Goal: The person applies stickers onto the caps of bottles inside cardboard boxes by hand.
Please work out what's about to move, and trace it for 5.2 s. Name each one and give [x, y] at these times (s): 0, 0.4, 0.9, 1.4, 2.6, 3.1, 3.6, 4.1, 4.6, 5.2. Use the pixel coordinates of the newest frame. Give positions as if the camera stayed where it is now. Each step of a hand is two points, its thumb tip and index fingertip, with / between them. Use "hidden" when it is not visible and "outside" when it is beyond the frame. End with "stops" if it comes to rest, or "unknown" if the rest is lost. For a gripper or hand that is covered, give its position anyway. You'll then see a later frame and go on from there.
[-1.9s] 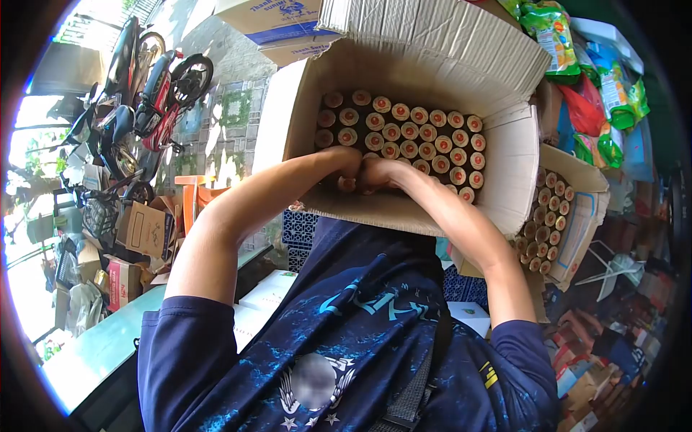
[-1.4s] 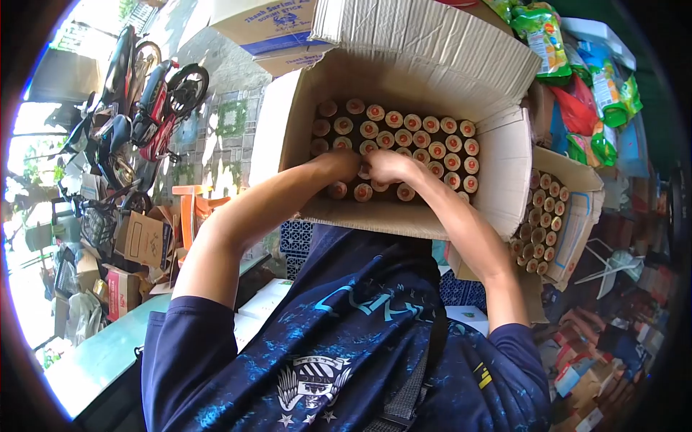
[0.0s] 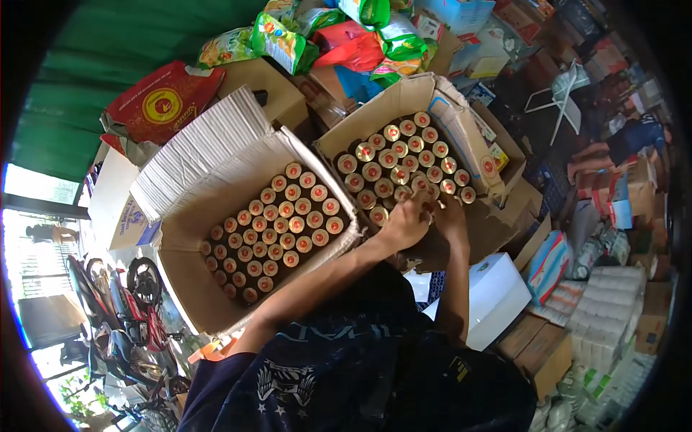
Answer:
gold-lidded jar: [426, 210] [429, 205] [440, 211] [303, 213] [247, 287] [245, 294] [248, 296] hidden hidden hidden
left hand: [423, 212]/[423, 186] [428, 215]/[425, 192] [439, 223]/[439, 203] [292, 225]/[293, 206] [238, 297]/[239, 294] [237, 310]/[238, 304] [250, 302]/[248, 295] [253, 291]/[247, 288] [234, 274]/[239, 271] [353, 224]/[364, 214]
right hand: [433, 199]/[439, 195] [431, 205]/[434, 199] [441, 205]/[450, 207] [305, 205]/[310, 197] [248, 301]/[239, 286] [239, 298]/[237, 288] [247, 300]/[245, 293] outside outside outside

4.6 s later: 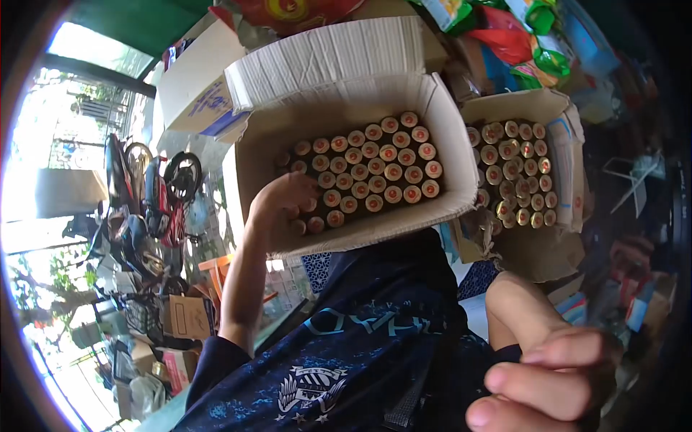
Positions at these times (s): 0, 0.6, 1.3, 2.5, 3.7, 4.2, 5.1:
gold-lidded jar: hidden hidden [524, 187] [566, 176] [407, 111] stops
left hand: [317, 196]/[321, 195] [503, 196]/[512, 191] [529, 184]/[532, 178] [566, 173]/[580, 165] [395, 116]/[401, 97] [401, 123]/[401, 100] [420, 130]/[422, 129]
right hand: outside outside/[566, 410] [601, 381]/[606, 378] [569, 183]/[576, 172] [413, 118]/[412, 109] [415, 120]/[413, 100] [423, 205]/[426, 180]

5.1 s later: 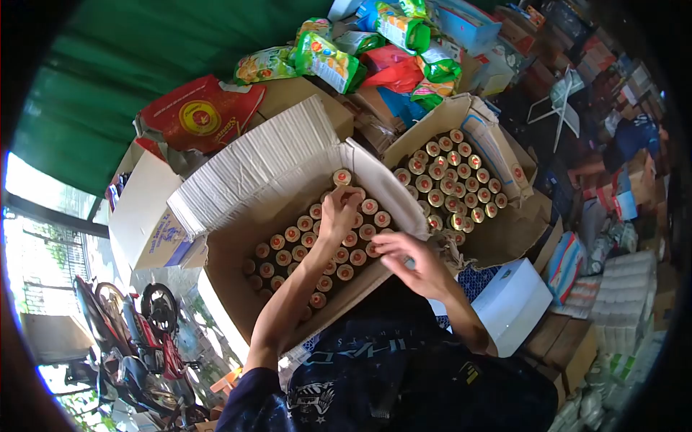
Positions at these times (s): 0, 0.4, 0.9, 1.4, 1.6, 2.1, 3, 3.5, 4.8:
gold-lidded jar: hidden hidden hidden hidden [468, 217] [487, 200] [355, 192] stops
left hand: [357, 197]/[358, 195] [474, 197]/[466, 177] [466, 223]/[460, 211] [461, 225]/[455, 217] [468, 222]/[467, 212] [479, 224]/[484, 190] [358, 207]/[347, 185] [362, 204]/[341, 186] [431, 203]/[433, 186]
right hand: [386, 260]/[380, 239] [476, 217]/[479, 208] [467, 222]/[468, 213] [465, 225]/[465, 218] [474, 227]/[475, 220] [484, 216]/[496, 192] [357, 192]/[352, 195] [360, 197]/[355, 185] [451, 230]/[450, 219]

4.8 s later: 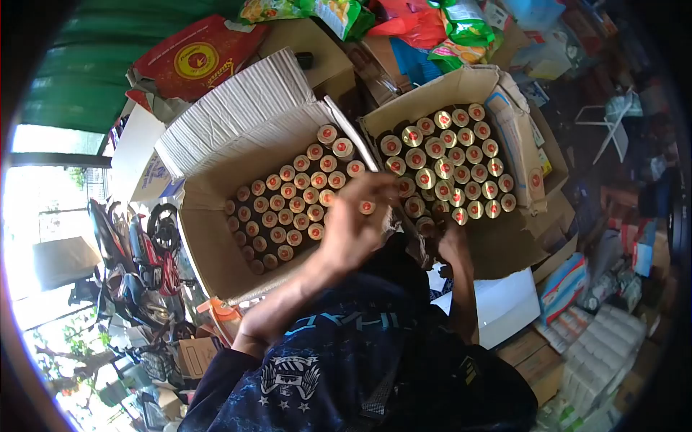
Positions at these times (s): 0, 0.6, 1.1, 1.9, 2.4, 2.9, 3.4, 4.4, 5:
gold-lidded jar: hidden [450, 216] [434, 182] [337, 174] [347, 168] [341, 171] [345, 169] [352, 165] [352, 165]
gold-lidded jar: hidden hidden hidden hidden hidden hidden hidden [458, 198] [357, 178]
left hand: [383, 201]/[392, 180] [438, 235]/[446, 220] [400, 214]/[392, 169] [327, 193]/[321, 168] [342, 176]/[338, 162] [345, 177]/[339, 165] [362, 182]/[371, 170] [459, 207]/[449, 193] [335, 187]/[337, 167]
right hand: [432, 222]/[436, 209] [443, 238]/[446, 225] [439, 180]/[435, 169] [329, 171]/[340, 173] [338, 168]/[341, 169] [326, 179]/[327, 166] [449, 199]/[455, 187] [459, 206]/[458, 195] [358, 199]/[361, 175]

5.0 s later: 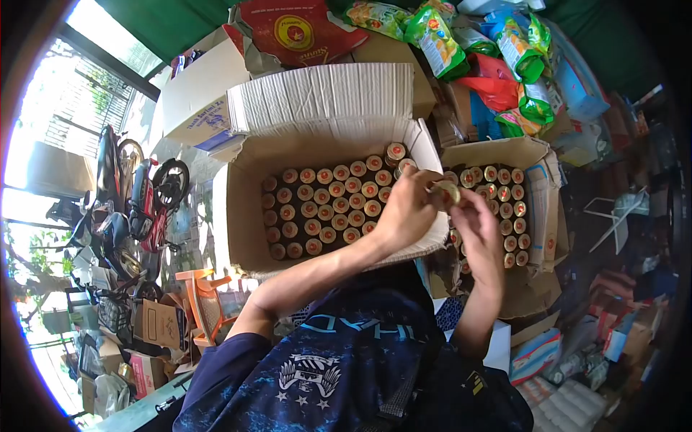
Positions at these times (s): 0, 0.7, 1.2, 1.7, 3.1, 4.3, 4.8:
gold-lidded jar: [446, 193] [403, 208] [406, 207] [405, 210] [414, 199] stops
gold-lidded jar: hidden hidden hidden hidden [478, 251] [398, 213] [408, 224]
left hand: [438, 192]/[439, 177] [401, 206]/[410, 210] [405, 202]/[411, 204] [401, 215]/[406, 210] [472, 253]/[471, 251] [392, 202]/[393, 205] [401, 218]/[405, 220]
right hand: [455, 208]/[456, 191] [410, 208]/[413, 209] [410, 203]/[414, 206] [407, 201]/[408, 201] [475, 249]/[478, 244] [404, 203]/[408, 209] [407, 213]/[415, 219]

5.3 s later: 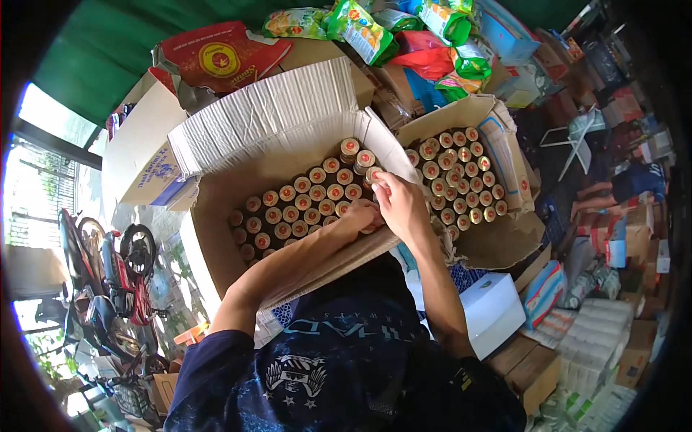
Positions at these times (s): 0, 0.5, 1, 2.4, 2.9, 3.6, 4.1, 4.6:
gold-lidded jar: [376, 214] [395, 211] [395, 211] [395, 211] hidden hidden hidden hidden
gold-lidded jar: hidden hidden [446, 164] [350, 156] [341, 161] [327, 162] [335, 155] [335, 155]
left hand: [379, 213]/[382, 214] [442, 159]/[452, 150] [449, 161]/[451, 156] [342, 143]/[338, 137] [333, 152]/[331, 150] [331, 160]/[324, 150] [463, 180]/[472, 168] [458, 181]/[462, 170]
right hand: [377, 185]/[381, 177] [460, 182]/[464, 175] [447, 166]/[450, 168] [357, 156]/[362, 152] [341, 159]/[348, 157] [325, 164]/[325, 155] [479, 193]/[480, 182] [456, 193]/[459, 187]

